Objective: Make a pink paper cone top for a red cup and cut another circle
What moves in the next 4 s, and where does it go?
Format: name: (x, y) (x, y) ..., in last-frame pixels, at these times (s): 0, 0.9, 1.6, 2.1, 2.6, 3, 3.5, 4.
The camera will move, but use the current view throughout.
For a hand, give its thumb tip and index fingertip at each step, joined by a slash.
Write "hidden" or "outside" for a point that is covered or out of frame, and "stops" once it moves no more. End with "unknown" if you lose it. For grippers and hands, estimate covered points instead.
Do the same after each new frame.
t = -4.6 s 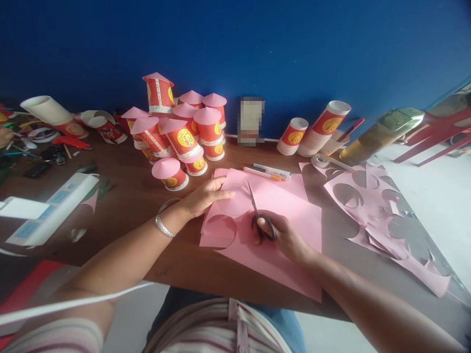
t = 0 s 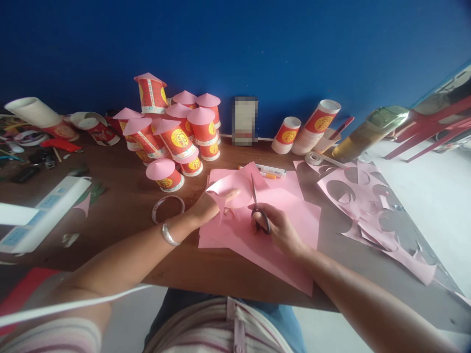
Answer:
left hand: (238, 193)/(223, 211) (234, 192)/(218, 210) (234, 189)/(217, 208) (235, 190)/(215, 204) unknown

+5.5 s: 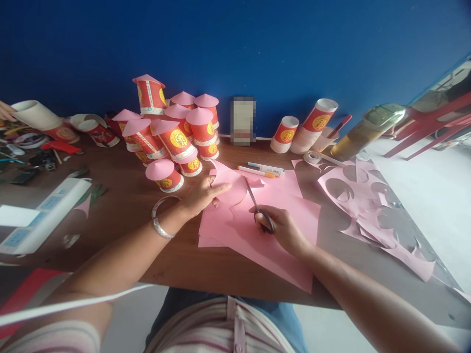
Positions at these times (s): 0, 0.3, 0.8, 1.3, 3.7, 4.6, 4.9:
black-handled scissors: (257, 209) (256, 209) (256, 209) (256, 209) (259, 198) (250, 201) (251, 201)
pink paper circle cutout: (231, 187) (230, 186) (230, 187) (230, 187) (223, 182) (228, 189) (228, 189)
left hand: (233, 185)/(215, 189) (234, 186)/(220, 190) (233, 184)/(223, 190) (234, 184)/(224, 193) (226, 176)/(222, 178) (233, 186)/(234, 185) (234, 186)/(236, 186)
right hand: (255, 210)/(252, 218) (255, 210)/(252, 219) (254, 211)/(250, 218) (255, 210)/(250, 218) (255, 202)/(251, 207) (246, 209)/(243, 208) (247, 209)/(243, 206)

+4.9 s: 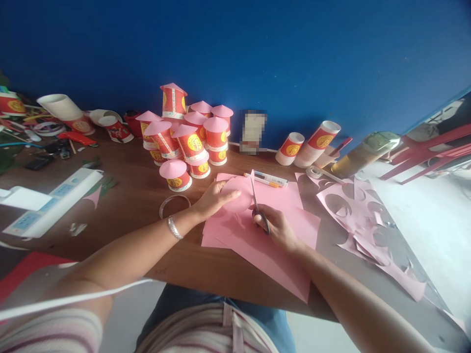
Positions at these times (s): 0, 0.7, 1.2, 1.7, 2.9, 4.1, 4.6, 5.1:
left hand: (242, 191)/(243, 191) (244, 192)/(242, 193) (244, 192)/(241, 194) (243, 192)/(233, 196) (240, 188)/(235, 192) (239, 187)/(235, 190) stops
right hand: (254, 213)/(248, 212) (252, 215)/(250, 215) (253, 212)/(249, 213) (254, 211)/(249, 215) (254, 212)/(250, 218) stops

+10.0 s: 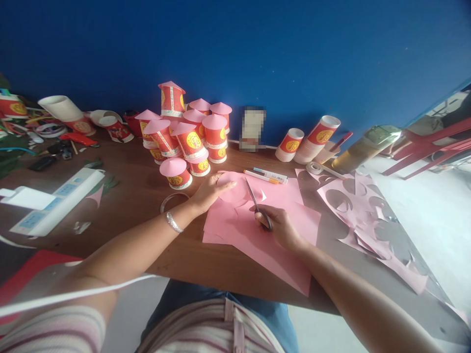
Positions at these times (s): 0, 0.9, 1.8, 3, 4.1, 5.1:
black-handled scissors: (257, 207) (257, 207) (257, 207) (268, 196) (268, 193) (259, 196)
pink paper circle cutout: (233, 188) (234, 189) (233, 189) (234, 183) (248, 199) (238, 186)
right hand: (255, 210)/(251, 218) (255, 210)/(251, 218) (256, 211)/(252, 218) (261, 204)/(267, 199) (261, 201)/(264, 195) (255, 205)/(256, 199)

